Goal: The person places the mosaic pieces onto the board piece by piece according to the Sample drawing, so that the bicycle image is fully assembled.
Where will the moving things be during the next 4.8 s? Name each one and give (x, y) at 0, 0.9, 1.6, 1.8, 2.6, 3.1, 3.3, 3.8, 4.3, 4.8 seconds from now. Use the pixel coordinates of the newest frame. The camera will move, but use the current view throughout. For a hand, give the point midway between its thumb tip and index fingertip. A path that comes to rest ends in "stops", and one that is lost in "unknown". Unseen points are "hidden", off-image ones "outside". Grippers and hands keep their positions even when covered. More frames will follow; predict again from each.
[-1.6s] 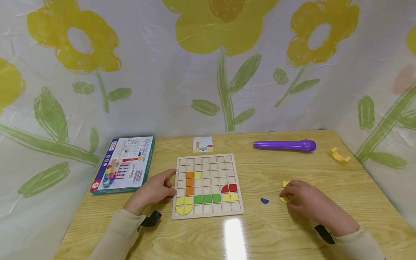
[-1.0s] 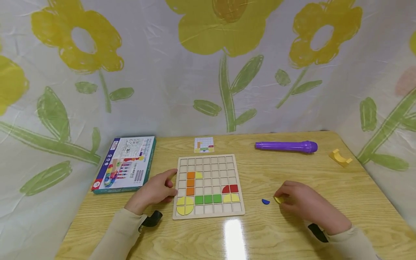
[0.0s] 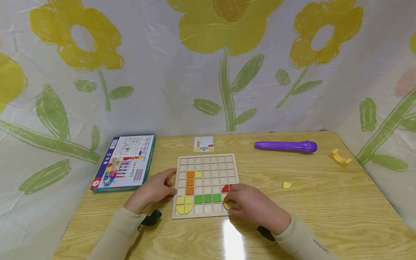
yellow quarter-circle mosaic piece: (287, 185) (287, 185) (287, 185) (287, 185) (287, 185) (286, 185) (287, 185) (286, 185) (269, 185) (244, 195)
right hand: (224, 206) (222, 205) (223, 206) (224, 205) (277, 186) (279, 186) (278, 186) (277, 186) (261, 186) (238, 196)

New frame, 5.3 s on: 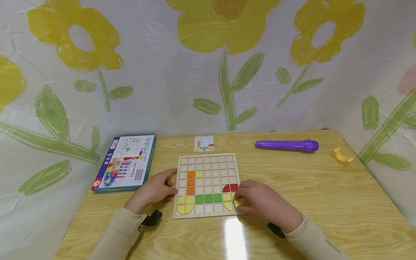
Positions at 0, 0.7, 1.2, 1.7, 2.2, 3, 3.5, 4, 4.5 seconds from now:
blue semicircle mosaic piece: (266, 201) (266, 201) (266, 201) (266, 201) (266, 201) (266, 201) (263, 200) (243, 195) (215, 200)
right hand: (232, 204) (231, 205) (232, 205) (233, 203) (255, 199) (260, 202) (257, 202) (239, 196) (213, 200)

